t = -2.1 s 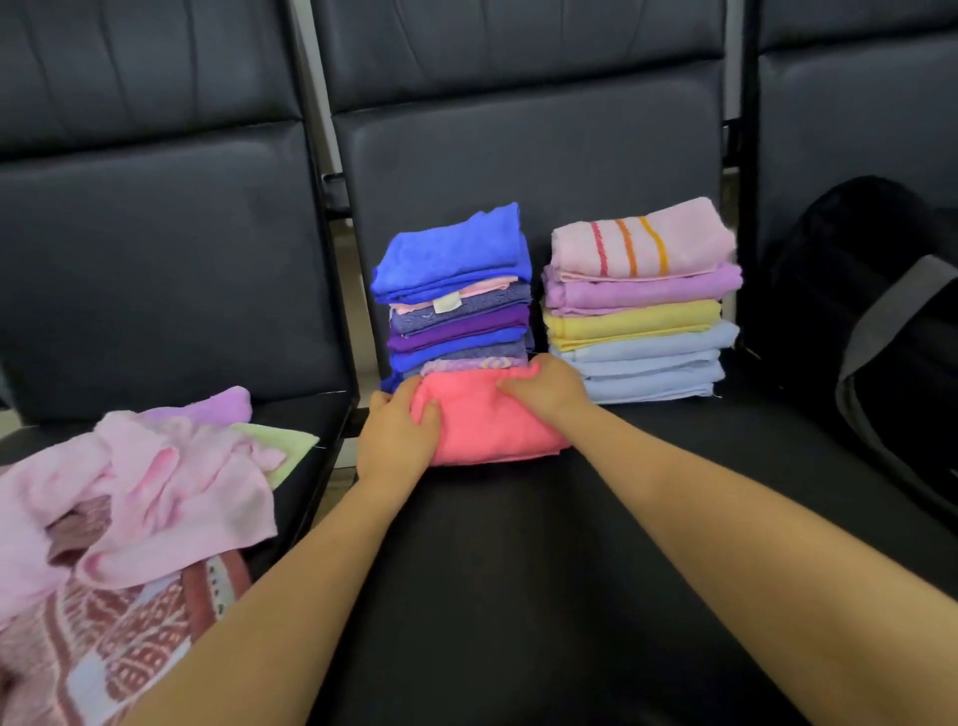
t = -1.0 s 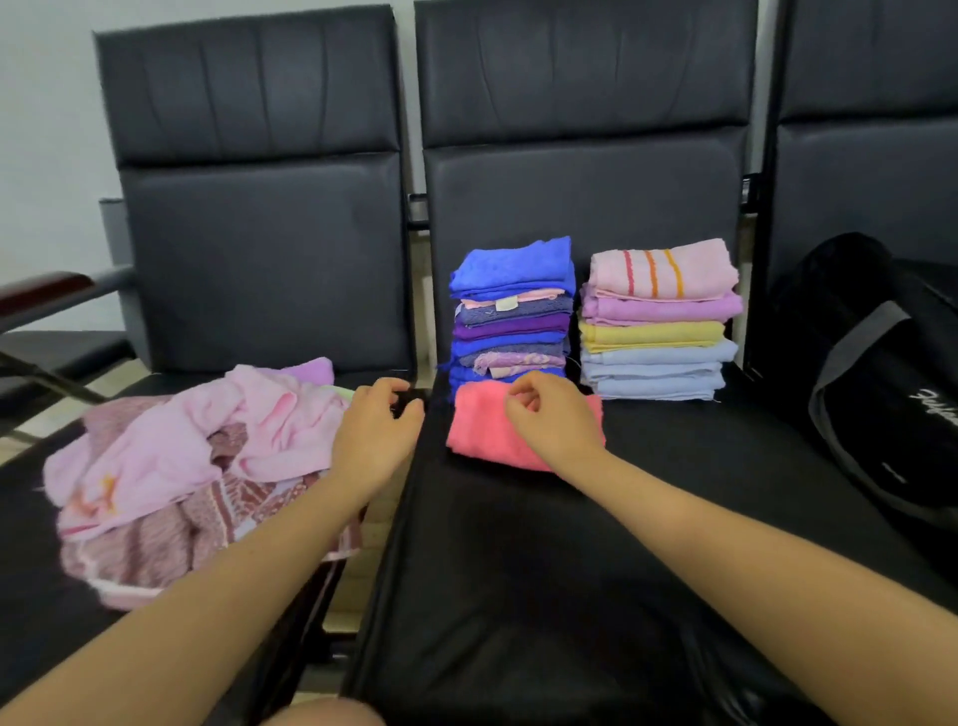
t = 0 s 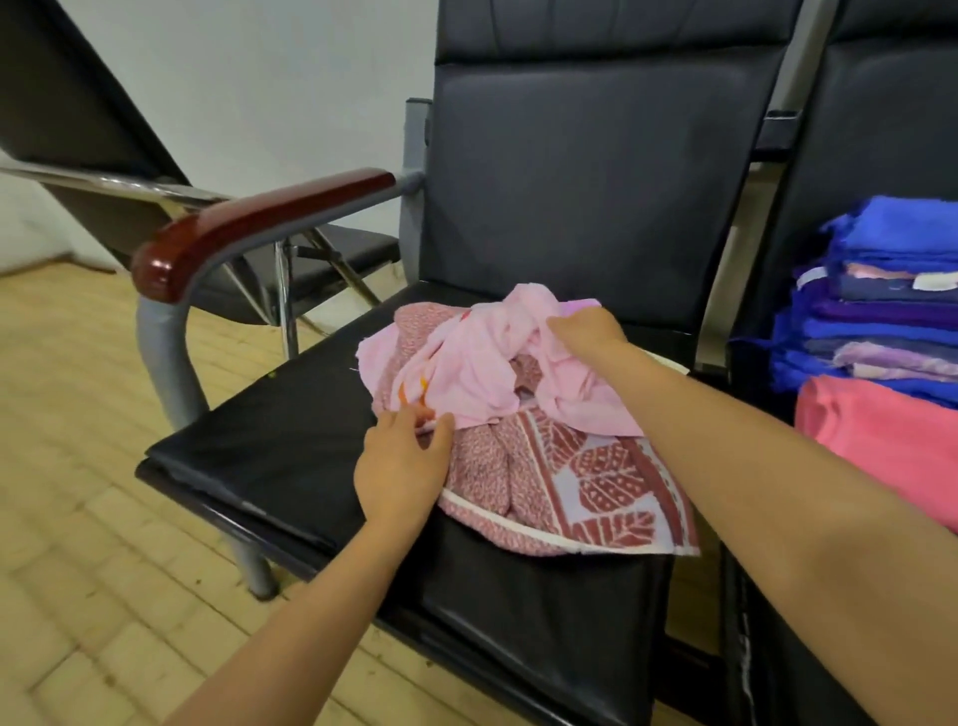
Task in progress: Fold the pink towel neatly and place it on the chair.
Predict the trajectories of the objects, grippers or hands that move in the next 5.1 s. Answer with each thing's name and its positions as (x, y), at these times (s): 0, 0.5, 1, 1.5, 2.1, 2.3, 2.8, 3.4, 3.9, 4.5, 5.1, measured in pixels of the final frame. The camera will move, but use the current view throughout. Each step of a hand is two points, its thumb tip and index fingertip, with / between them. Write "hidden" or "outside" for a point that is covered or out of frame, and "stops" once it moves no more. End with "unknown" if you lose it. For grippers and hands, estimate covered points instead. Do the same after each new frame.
light pink striped towel: (497, 359) (562, 275) (540, 448) (532, 469) (537, 429) (552, 489) (524, 484) (518, 409) (526, 443) (530, 420) (524, 428)
left hand: (445, 412)/(432, 415) (427, 404)/(426, 416) (439, 396)/(458, 427) (445, 351)/(427, 384) (445, 302)/(419, 305) (483, 363)/(448, 384) (476, 417)/(464, 443) (396, 241)/(396, 238) (460, 350)/(433, 313) (527, 506)/(513, 516) (424, 386)/(429, 379)
right hand: (544, 318)/(555, 319) (668, 47)/(635, 63) (603, 387)/(610, 420) (538, 338)/(549, 358) (644, 323)/(623, 315) (638, 510)/(656, 544) (564, 432)/(569, 438) (623, 226)/(603, 213) (655, 333)/(650, 361) (651, 496)/(669, 502) (642, 352)/(620, 350)

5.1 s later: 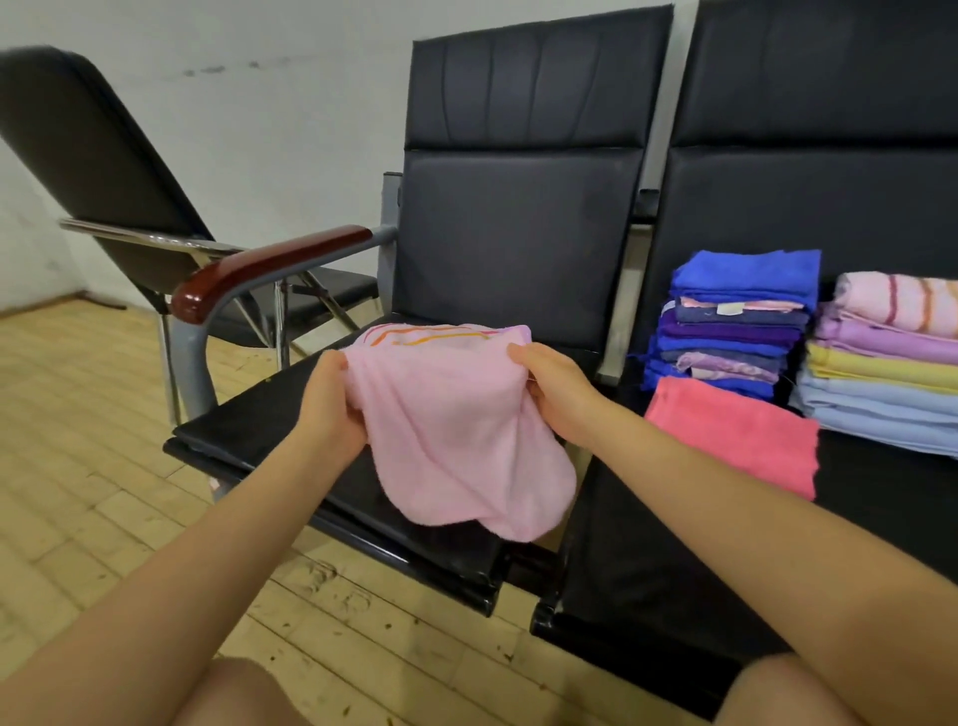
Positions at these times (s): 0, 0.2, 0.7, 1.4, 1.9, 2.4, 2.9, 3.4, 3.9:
light pink striped towel: (457, 419) (450, 446) (458, 446) (455, 433) (452, 422) (444, 419) (446, 421) (456, 423) (450, 409)
left hand: (363, 370)/(365, 365) (356, 433)/(367, 438) (382, 448)/(388, 429) (485, 504)/(465, 483) (436, 436)/(438, 455) (438, 439)/(403, 472) (450, 488)/(458, 485) (390, 414)/(400, 420) (392, 431)/(385, 449)
right hand: (506, 351)/(493, 351) (514, 418)/(519, 429) (551, 428)/(558, 448) (569, 423)/(563, 427) (507, 466)/(513, 461) (501, 452)/(506, 469) (513, 462)/(517, 465) (554, 421)/(559, 437) (508, 411)/(510, 415)

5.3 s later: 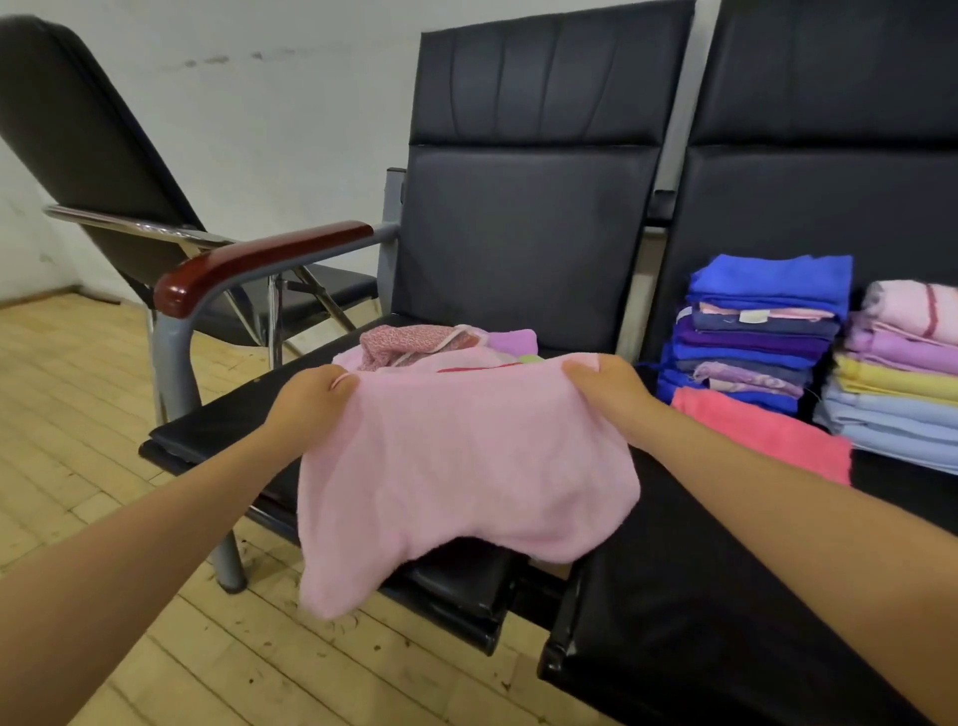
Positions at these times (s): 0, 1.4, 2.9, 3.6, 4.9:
light pink striped towel: (464, 461) (428, 457) (436, 477) (432, 475) (436, 453)
left hand: (349, 370)/(345, 400) (331, 386)/(329, 405) (332, 344)/(331, 343) (339, 430)/(325, 428) (391, 561)/(389, 520)
right hand: (565, 364)/(549, 371) (515, 334)/(519, 341) (550, 335)/(539, 338) (481, 388)/(473, 379) (430, 513)/(434, 514)

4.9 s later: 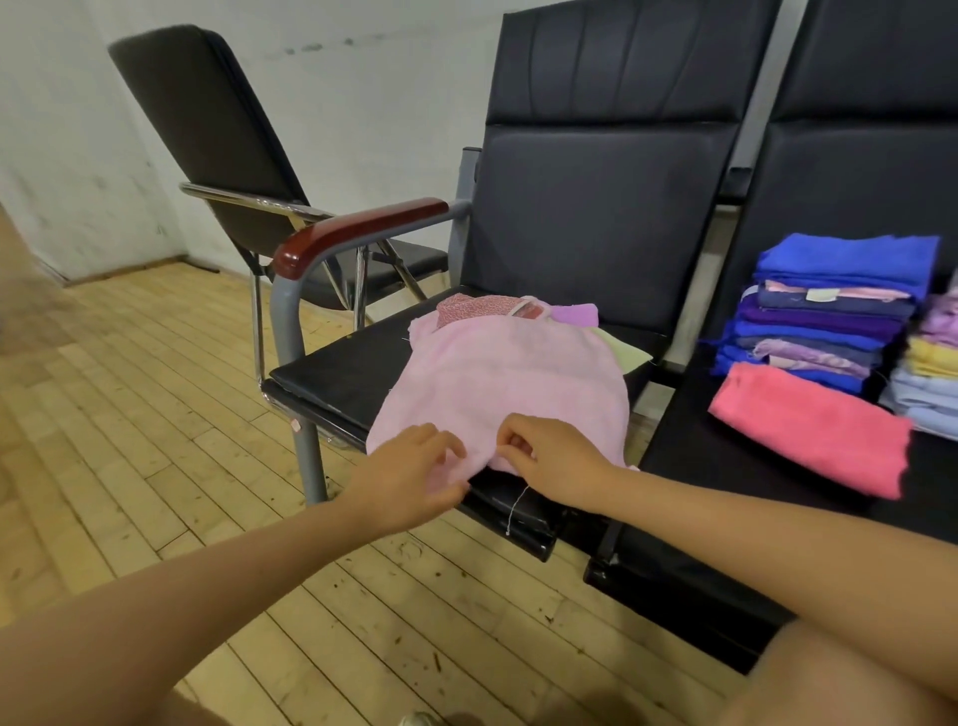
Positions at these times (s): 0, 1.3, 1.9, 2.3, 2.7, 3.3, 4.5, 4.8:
light pink striped towel: (506, 397) (517, 378) (522, 431) (510, 401) (509, 407) (517, 399) (479, 399) (494, 401)
left hand: (468, 477)/(465, 449) (382, 359)/(389, 376) (396, 392)/(393, 412) (395, 340)/(399, 358) (407, 356)/(407, 368) (492, 399)/(486, 387) (455, 390)/(462, 405) (489, 386)/(479, 379)
right hand: (499, 445)/(501, 447) (676, 361)/(658, 355) (673, 391)/(660, 403) (647, 337)/(642, 363) (625, 354)/(623, 375) (585, 375)/(612, 388) (523, 363)/(517, 371) (521, 383)/(532, 386)

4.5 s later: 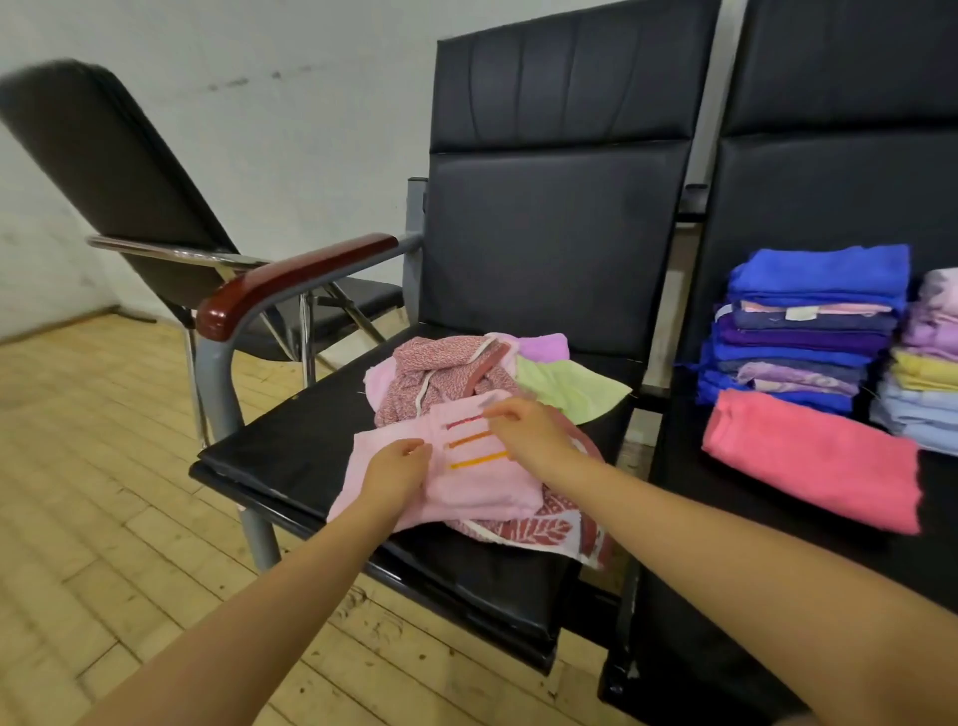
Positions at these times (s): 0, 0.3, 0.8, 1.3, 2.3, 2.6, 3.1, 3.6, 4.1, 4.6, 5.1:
light pink striped towel: (449, 464) (463, 463) (514, 452) (464, 464) (459, 430) (485, 418) (563, 364) (791, 415) (794, 437) (830, 443) (830, 443)
maroon leaf-patterned towel: (449, 374) (449, 374) (449, 374) (449, 374) (449, 374) (449, 374) (449, 374) (449, 374) (449, 374) (449, 374) (475, 449)
left hand: (421, 454)/(430, 472) (460, 446)/(448, 437) (495, 431)/(501, 426) (449, 426)/(460, 434) (410, 398)/(423, 414) (449, 374)/(473, 398) (549, 323)/(538, 330) (761, 389)/(735, 380) (737, 407)/(721, 401) (517, 395)/(525, 390) (435, 474)/(386, 477)
right hand: (496, 419)/(489, 427) (495, 441)/(507, 440) (563, 403)/(554, 396) (494, 434)/(483, 435) (463, 440)/(468, 407) (492, 424)/(497, 413) (604, 401)/(594, 407) (879, 400)/(897, 401) (885, 420)/(938, 408) (624, 394)/(619, 413) (498, 431)/(500, 420)

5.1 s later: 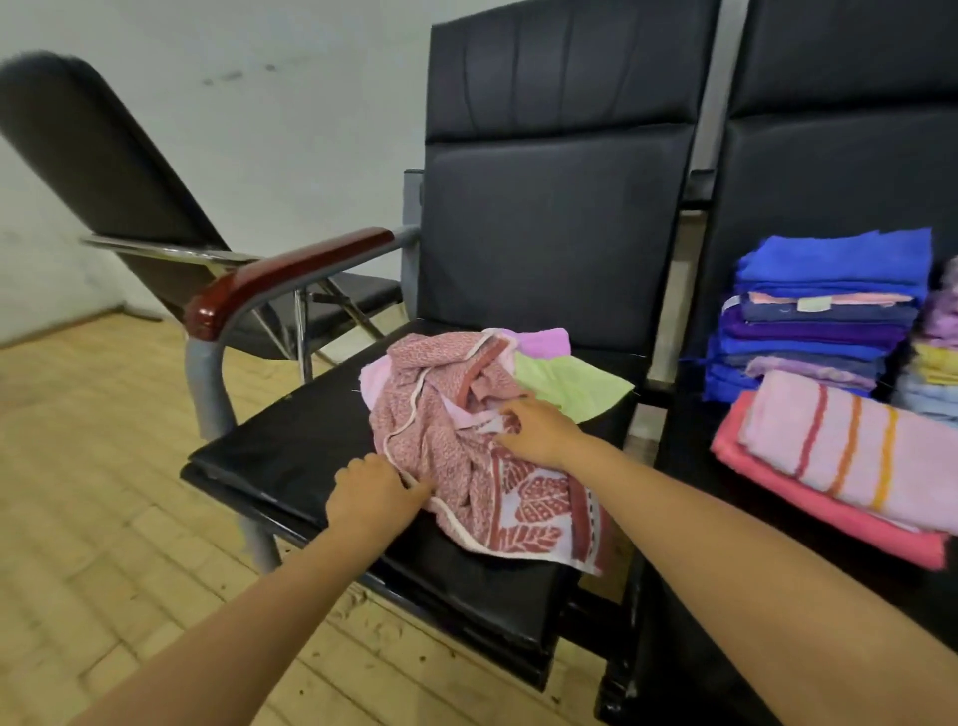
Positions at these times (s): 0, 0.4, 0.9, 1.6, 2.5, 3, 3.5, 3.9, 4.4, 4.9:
maroon leaf-patterned towel: (472, 449) (478, 447) (477, 509) (470, 515) (491, 528) (497, 527) (490, 468) (495, 497) (487, 518) (479, 509)
left hand: (430, 476)/(380, 479) (386, 421)/(401, 419) (378, 436)/(365, 444) (415, 403)/(410, 374) (323, 439)/(322, 465) (371, 417)/(354, 437) (352, 324)/(372, 322) (363, 397)/(337, 389) (464, 469)/(458, 488) (481, 558)/(448, 568)
right hand: (495, 431)/(498, 418) (486, 397)/(519, 407) (579, 443)/(576, 425) (475, 401)/(474, 419) (510, 400)/(529, 419) (512, 397)/(512, 394) (547, 267)/(542, 280) (521, 325)/(533, 307) (515, 405)/(497, 412) (590, 587)/(579, 564)

